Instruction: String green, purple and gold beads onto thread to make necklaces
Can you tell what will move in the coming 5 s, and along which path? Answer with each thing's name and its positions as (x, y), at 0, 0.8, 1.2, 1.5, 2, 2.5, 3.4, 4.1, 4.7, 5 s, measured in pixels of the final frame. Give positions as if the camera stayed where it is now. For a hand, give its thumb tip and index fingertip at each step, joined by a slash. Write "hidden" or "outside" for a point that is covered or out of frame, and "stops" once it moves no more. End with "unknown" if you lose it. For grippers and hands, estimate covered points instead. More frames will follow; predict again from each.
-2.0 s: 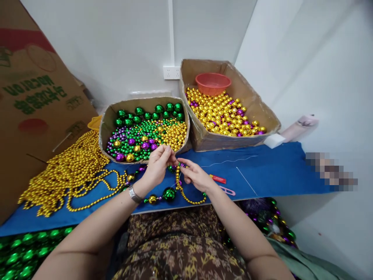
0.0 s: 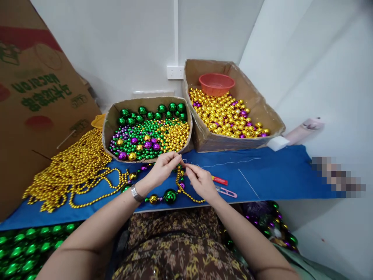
left hand: (183, 156)/(182, 164) (171, 159)/(172, 164) (172, 163)/(175, 162) (169, 163)/(171, 163) (168, 165)/(170, 168) (169, 167)/(174, 162) (171, 169)/(175, 163) (170, 168)/(172, 168) stops
right hand: (187, 169)/(183, 165) (189, 156)/(190, 157) (180, 160)/(180, 163) (175, 158)/(176, 159) (173, 163)/(174, 168) (173, 161)/(174, 167) (173, 161)/(174, 168) (173, 162)/(174, 163) (173, 167)/(172, 162) (171, 170)/(169, 160)

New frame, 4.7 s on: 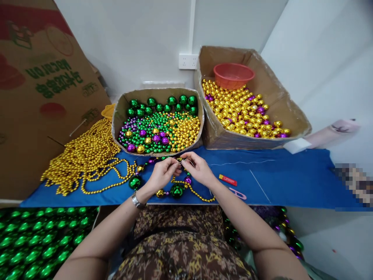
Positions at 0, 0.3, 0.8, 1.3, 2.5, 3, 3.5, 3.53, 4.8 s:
left hand: (179, 163)/(179, 166) (178, 162)/(178, 164) (176, 163)/(177, 167) (178, 165)/(178, 166) (169, 164)/(168, 164) (162, 157)/(162, 157) (165, 151)/(169, 154) (164, 150)/(170, 153) (180, 159)/(178, 165)
right hand: (182, 163)/(181, 158) (180, 167)/(178, 156) (181, 162)/(181, 155) (181, 162)/(181, 155) (187, 160)/(185, 161) (199, 152)/(198, 158) (203, 154)/(201, 159) (203, 154)/(201, 160) (170, 162)/(174, 168)

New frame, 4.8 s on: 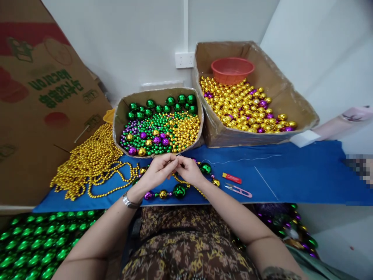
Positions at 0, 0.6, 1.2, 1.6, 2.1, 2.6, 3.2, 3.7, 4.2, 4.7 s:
pink thread snips: (240, 191) (240, 191) (240, 191) (240, 191) (240, 191) (231, 178) (204, 168) (231, 185) stops
red lighter: (232, 178) (232, 178) (232, 178) (232, 178) (232, 178) (232, 178) (232, 178) (232, 178) (227, 164) (206, 160)
left hand: (179, 161)/(178, 166) (170, 157)/(169, 163) (172, 157)/(172, 163) (193, 167)/(194, 159) (200, 174)/(203, 169) (196, 171)/(199, 160) (198, 174)/(202, 161) (193, 169)/(194, 151) (196, 172)/(198, 146) (196, 175)/(199, 148)
right hand: (170, 163)/(174, 170) (200, 151)/(199, 156) (186, 164)/(189, 162) (193, 146)/(193, 151) (224, 153)/(224, 155) (233, 177)/(227, 176) (207, 168)/(202, 169) (231, 179)/(229, 174) (222, 169)/(218, 165) (204, 163)/(203, 163)

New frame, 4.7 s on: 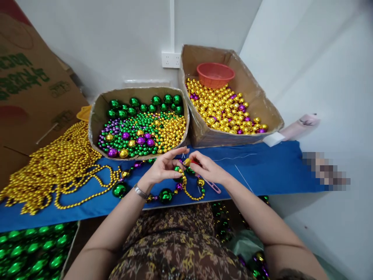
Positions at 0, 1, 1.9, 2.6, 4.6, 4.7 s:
red lighter: (190, 162) (189, 161) (198, 170) (195, 170) (216, 180) (216, 180)
left hand: (181, 176)/(185, 149) (181, 175)/(184, 149) (188, 178)/(194, 158) (184, 176)/(196, 156) unknown
right hand: (189, 164)/(189, 164) (184, 161)/(187, 164) (189, 171)/(189, 171) (187, 171)/(191, 175) unknown

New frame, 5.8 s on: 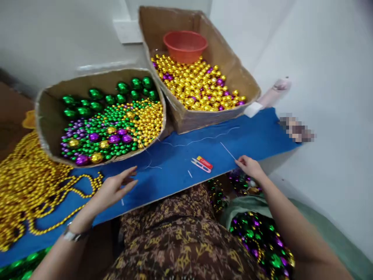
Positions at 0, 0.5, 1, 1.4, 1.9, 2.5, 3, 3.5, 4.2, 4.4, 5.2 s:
long beading needle: (229, 152) (180, 183) (134, 173) (142, 165) (148, 176) (135, 187) (125, 187) (127, 189) (125, 189) (125, 189) (123, 192)
long white thread: (188, 145) (188, 145) (188, 145) (184, 146) (187, 145) (176, 152) (179, 153) (170, 153) stops
left hand: (137, 180)/(137, 166) (172, 188)/(176, 176) (133, 181)/(137, 184) (148, 164)/(149, 168) (153, 177)/(155, 182) (137, 188)/(139, 192) (132, 188)/(136, 189) (139, 187)/(141, 187) stops
right hand: (235, 159)/(238, 162) (189, 182)/(187, 184) (151, 165)/(146, 161) (153, 168)/(156, 167) (195, 179)/(194, 177) (169, 164)/(174, 166) (155, 180)/(154, 177) (144, 184)/(143, 185) (141, 187)/(140, 190) stops

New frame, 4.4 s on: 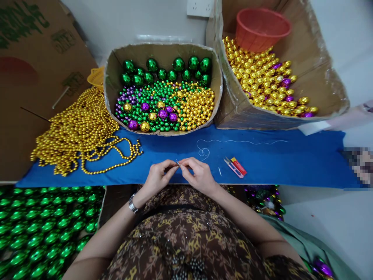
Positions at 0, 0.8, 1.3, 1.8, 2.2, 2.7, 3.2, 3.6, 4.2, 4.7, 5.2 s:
long beading needle: (175, 163) (177, 165) (175, 161) (174, 157) (173, 155) (179, 160) (179, 160) (179, 160) (179, 160) (179, 160) hidden
long white thread: (210, 142) (210, 142) (211, 142) (212, 141) (210, 142) (209, 142) (210, 141) (210, 141) (216, 141) (221, 141) (214, 142)
left hand: (177, 167)/(178, 167) (178, 168)/(180, 167) (177, 168)/(176, 170) (176, 167)/(175, 169) (170, 159)/(170, 158) (162, 139)/(167, 135) (179, 143)/(177, 148) (183, 151)/(183, 152) (182, 151)/(181, 155) (176, 150)/(174, 153) (180, 154)/(180, 156)
right hand: (183, 166)/(180, 169) (182, 165)/(180, 167) (180, 164)/(179, 164) (181, 162)/(178, 161) (192, 153)/(190, 158) (198, 149)/(197, 153) (191, 152)/(188, 155) (183, 154)/(183, 161) (188, 152)/(185, 146) (197, 142)/(194, 145) (180, 168)/(178, 169)

